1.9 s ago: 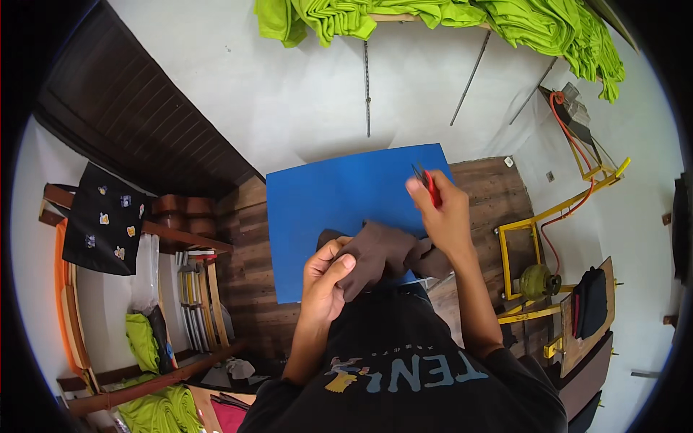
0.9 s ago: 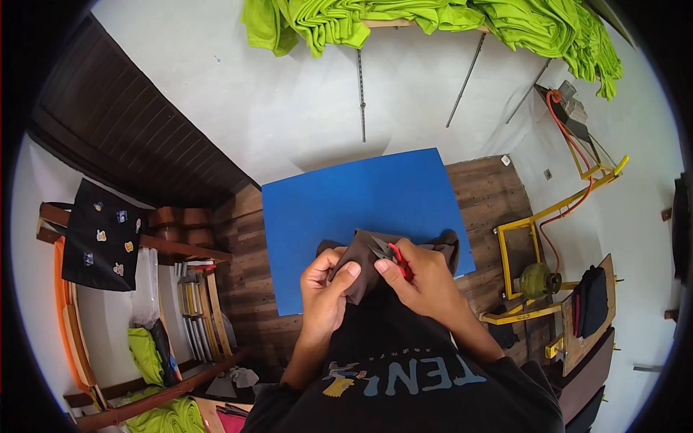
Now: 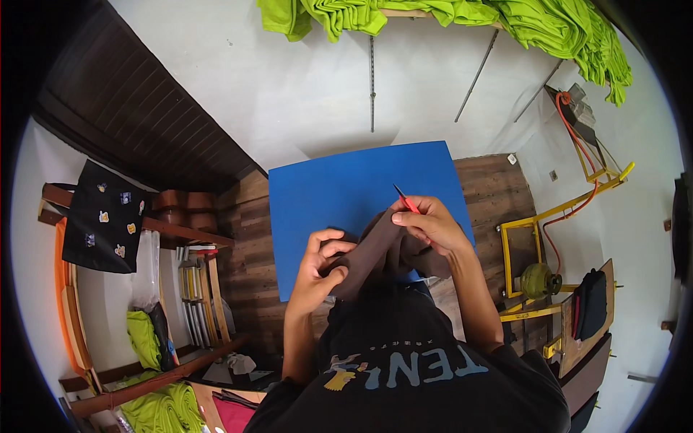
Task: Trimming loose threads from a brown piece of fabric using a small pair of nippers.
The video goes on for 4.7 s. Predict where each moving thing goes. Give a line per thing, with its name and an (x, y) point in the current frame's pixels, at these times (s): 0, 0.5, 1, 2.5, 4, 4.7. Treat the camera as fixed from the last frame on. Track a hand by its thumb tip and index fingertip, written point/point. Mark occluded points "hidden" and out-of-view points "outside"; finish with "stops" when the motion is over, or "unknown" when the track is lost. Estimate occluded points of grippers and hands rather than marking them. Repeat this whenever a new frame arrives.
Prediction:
brown fabric garment: (379, 252) (384, 251) (375, 252) (377, 218) (525, 274) (502, 258)
red-handled thread nippers: (407, 201) (427, 206) (416, 204) (409, 204) (545, 243) (521, 235)
left hand: (350, 267)/(343, 238) (341, 229)/(349, 261) (351, 242)/(347, 253) (366, 208)/(372, 207) (520, 258)/(517, 264) (491, 255)/(491, 253)
right hand: (395, 216)/(391, 212) (412, 218)/(411, 213) (400, 218)/(399, 213) (400, 206)/(416, 205) (534, 243)/(534, 240) (515, 240)/(519, 238)

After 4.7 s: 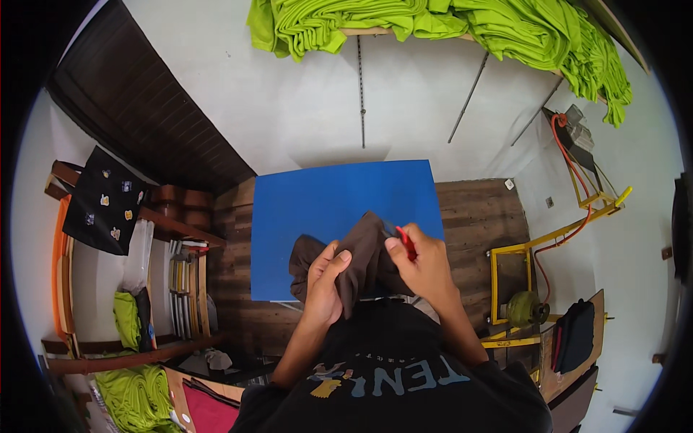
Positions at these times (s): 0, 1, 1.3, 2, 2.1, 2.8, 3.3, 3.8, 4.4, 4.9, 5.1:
brown fabric garment: (365, 258) (390, 243) (378, 247) (373, 231) (377, 230) (363, 258) (370, 253) (353, 242) (390, 254) (378, 262) (372, 255)
red-handled thread nippers: (402, 238) (425, 215) (424, 207) (390, 240) (391, 241) (422, 213) (428, 202) (389, 231) (414, 263) (383, 295) (374, 289)
left hand: (348, 252)/(351, 251) (377, 233)/(368, 244) (362, 254)/(360, 257) (359, 243)/(369, 234) (362, 242)/(372, 233) (313, 239)/(357, 234) (326, 257)/(360, 241) (319, 247)/(354, 224) (354, 260)/(397, 240) (343, 273)/(382, 246) (339, 260)/(378, 228)
right hand: (388, 242)/(403, 242) (407, 213)/(409, 213) (405, 205)/(404, 212) (380, 242)/(395, 245) (382, 243)/(396, 247) (403, 217)/(400, 222) (409, 203)/(408, 207) (377, 235)/(389, 230) (403, 267)/(416, 265) (374, 298)/(393, 292) (363, 296)/(382, 289)

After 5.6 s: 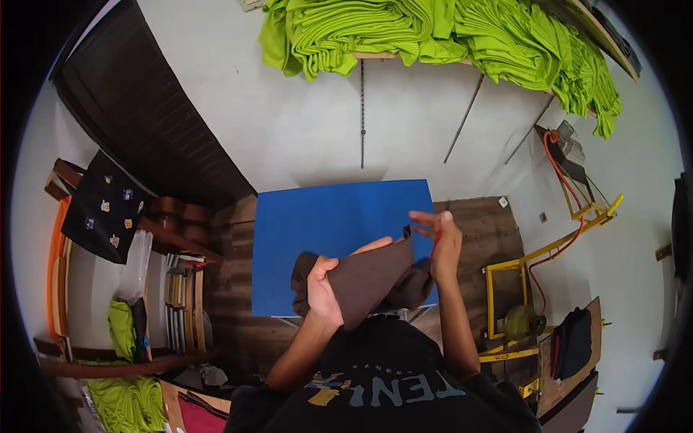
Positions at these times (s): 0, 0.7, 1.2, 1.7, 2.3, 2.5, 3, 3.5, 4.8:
brown fabric garment: (368, 277) (387, 273) (401, 288) (389, 299) (389, 277) (387, 256) (386, 242) (397, 276) (385, 303)
red-handled thread nippers: (435, 245) (504, 197) (502, 313) (464, 286) (493, 267) (487, 246) (432, 236) (436, 257) (415, 310)
left hand: (333, 257)/(384, 242) (360, 196)/(365, 195) (372, 191)/(396, 182) (365, 295)/(373, 289) (346, 229)/(348, 228) (336, 201)/(335, 202) (382, 197)/(401, 191) (424, 228)/(428, 231) (410, 251)/(410, 249)
right hand: (448, 213)/(429, 229) (460, 199)/(491, 208) (447, 299)/(488, 305) (427, 286)/(451, 292) (457, 262)/(479, 269) (446, 245)/(462, 247) (422, 252)/(426, 230) (422, 264)/(436, 245) (405, 316)/(415, 300)

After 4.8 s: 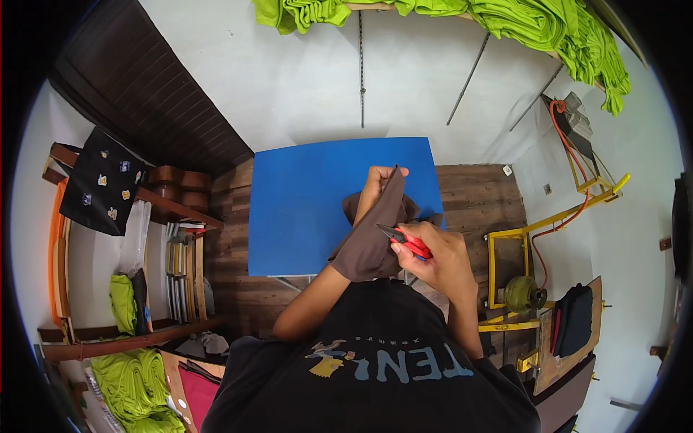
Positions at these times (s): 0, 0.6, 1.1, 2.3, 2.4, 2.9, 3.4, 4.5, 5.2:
brown fabric garment: (374, 236) (385, 194) (391, 172) (418, 201) (415, 205) (443, 197) (453, 205) (392, 237) (364, 241)
red-handled thread nippers: (407, 241) (396, 219) (434, 162) (429, 150) (455, 194) (455, 232) (464, 241) (406, 272) (386, 272)
left hand: (401, 175)/(402, 175) (395, 143)/(389, 146) (408, 117)/(410, 120) (413, 239)/(417, 234) (408, 239)/(414, 228) (433, 231)/(433, 226) (443, 243)/(441, 238) (372, 274)/(379, 262) (347, 273)/(355, 260)
right hand: (395, 248)/(406, 229) (390, 227)/(399, 207) (411, 164)/(423, 146) (417, 147)/(420, 150) (438, 202)/(447, 192) (446, 245)/(461, 228) (453, 255)/(470, 239) (393, 286)/(414, 273) (374, 284)/(394, 272)

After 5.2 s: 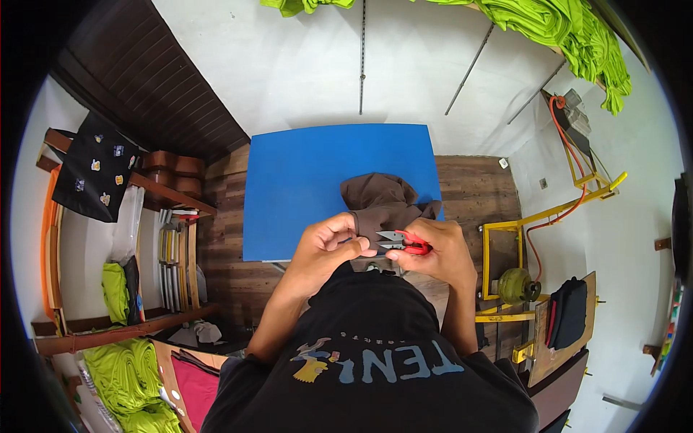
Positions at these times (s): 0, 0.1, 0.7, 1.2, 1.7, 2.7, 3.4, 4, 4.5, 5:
brown fabric garment: (383, 207) (385, 204) (399, 184) (399, 179) (406, 174) (434, 162) (394, 163) (400, 167) (405, 167) (416, 159)
red-handled thread nippers: (405, 241) (407, 239) (417, 222) (427, 213) (435, 203) (474, 178) (422, 180) (425, 199) (423, 205) (440, 196)
left hand: (364, 242)/(373, 227) (366, 237)/(375, 224) (391, 223)/(395, 215) (389, 216)/(394, 206) (399, 212)/(405, 198) (428, 200)/(434, 187) (389, 200)/(397, 186) (391, 200)/(400, 183) (400, 201)/(407, 185) (412, 190)/(419, 176)
right hand: (392, 255)/(414, 241) (395, 253)/(416, 239) (406, 233)/(425, 222) (413, 225)/(432, 213) (421, 216)/(439, 203) (447, 191)/(457, 170) (400, 188)/(406, 192) (409, 208)/(423, 200) (410, 216)/(436, 207) (424, 206)/(448, 200)

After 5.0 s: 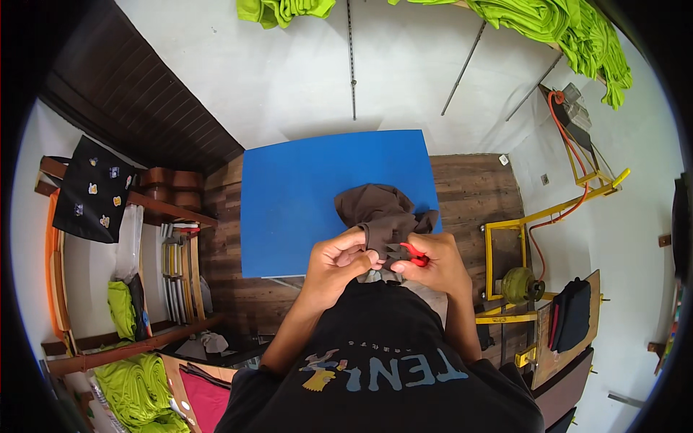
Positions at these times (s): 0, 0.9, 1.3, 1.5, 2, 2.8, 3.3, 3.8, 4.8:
brown fabric garment: (380, 218) (381, 204) (369, 204) (367, 213) (321, 250) (184, 216) (197, 208) (150, 172) (176, 186)
red-handled thread nippers: (409, 254) (411, 238) (405, 230) (422, 221) (368, 273) (194, 165) (153, 155) (205, 116) (216, 138)
left hand: (374, 255)/(384, 237) (377, 241)/(385, 224) (367, 236)/(374, 216) (365, 243)/(369, 212) (326, 282)/(314, 228) (182, 224)/(185, 193) (222, 223)/(224, 207) (145, 156)/(134, 139) (186, 220)/(192, 203)
right hand: (390, 268)/(419, 258) (391, 253)/(423, 242) (383, 243)/(410, 230) (382, 245)/(403, 210) (349, 277)/(356, 266) (190, 178)/(199, 164) (161, 166)/(150, 173) (227, 117)/(187, 122) (235, 91)/(212, 92)

